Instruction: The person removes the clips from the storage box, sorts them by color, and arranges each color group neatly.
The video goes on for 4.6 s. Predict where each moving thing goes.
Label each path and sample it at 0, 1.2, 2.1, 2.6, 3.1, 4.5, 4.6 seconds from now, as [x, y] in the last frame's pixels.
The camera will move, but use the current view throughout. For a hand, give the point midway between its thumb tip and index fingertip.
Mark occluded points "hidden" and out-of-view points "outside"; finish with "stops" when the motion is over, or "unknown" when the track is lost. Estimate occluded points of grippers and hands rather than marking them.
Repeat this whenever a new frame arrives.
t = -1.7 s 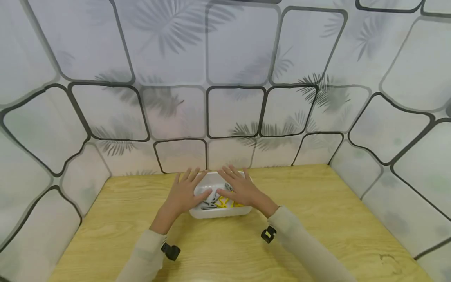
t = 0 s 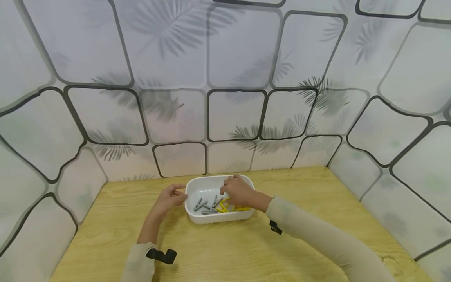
yellow clothespin: [225, 204] [223, 201] [238, 185] [264, 181] [267, 193] [262, 200] [263, 200]
right hand: [224, 200] [226, 203] [241, 187] [265, 185] [269, 197] [265, 204] [265, 205]

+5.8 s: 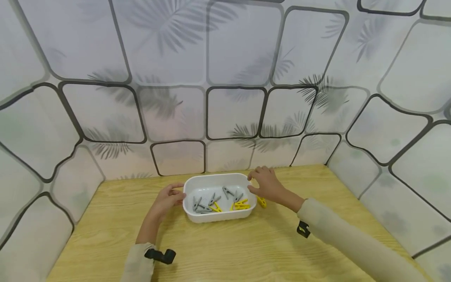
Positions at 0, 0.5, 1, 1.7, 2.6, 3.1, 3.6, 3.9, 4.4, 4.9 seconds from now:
yellow clothespin: [241, 203] [241, 203] [241, 203] [236, 203] [238, 196] [245, 187] [266, 181] [272, 187] [275, 194] [272, 196]
right hand: [249, 185] [238, 200] [239, 204] [238, 203] [238, 194] [247, 186] [267, 181] [275, 188] [277, 196] [275, 200]

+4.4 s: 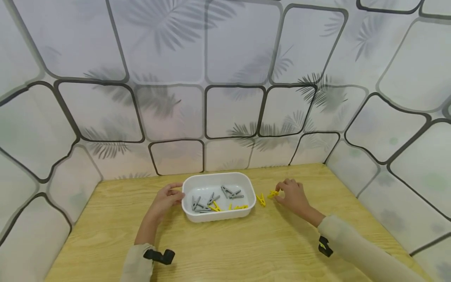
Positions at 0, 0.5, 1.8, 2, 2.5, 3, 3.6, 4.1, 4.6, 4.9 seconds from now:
right hand: [276, 195] [274, 199] [272, 203] [272, 204] [271, 204] [266, 192] [244, 182] [223, 196] [221, 203] [217, 207]

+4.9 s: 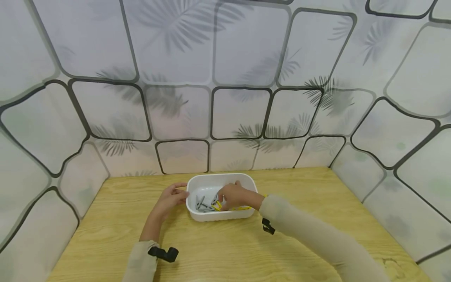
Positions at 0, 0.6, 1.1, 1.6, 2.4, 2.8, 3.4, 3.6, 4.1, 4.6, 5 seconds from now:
yellow clothespin: [218, 206] [219, 205] [221, 203] [221, 203] [233, 193] [243, 187] [261, 181] [269, 180] [281, 186] [285, 194] [285, 197]
right hand: [221, 207] [221, 206] [225, 204] [227, 203] [238, 194] [248, 190] [265, 184] [272, 185] [285, 191] [288, 198] [287, 202]

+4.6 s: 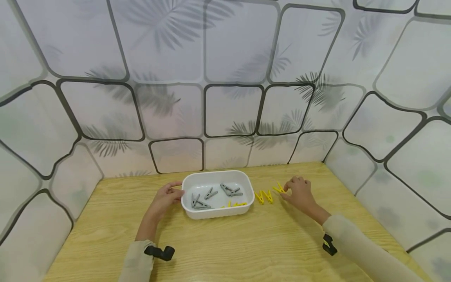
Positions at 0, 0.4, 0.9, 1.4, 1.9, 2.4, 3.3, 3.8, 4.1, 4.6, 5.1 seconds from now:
yellow clothespin: [230, 204] [230, 204] [230, 204] [230, 204] [230, 204] [230, 204] [230, 204] [224, 201] [223, 201] [221, 200] [223, 196]
right hand: [282, 194] [281, 197] [281, 198] [278, 199] [278, 199] [267, 184] [230, 201] [224, 202] [222, 203] [221, 203] [223, 194]

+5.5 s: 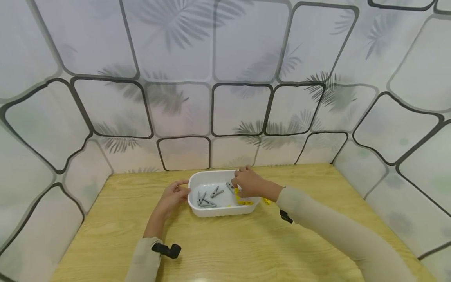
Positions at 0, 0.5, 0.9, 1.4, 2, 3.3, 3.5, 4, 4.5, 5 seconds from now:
yellow clothespin: [237, 194] [254, 189] [256, 190] [260, 186] [277, 179] [292, 189] [293, 191] stops
right hand: [238, 191] [254, 189] [260, 190] [264, 187] [280, 181] [295, 192] [295, 194] [294, 196] stops

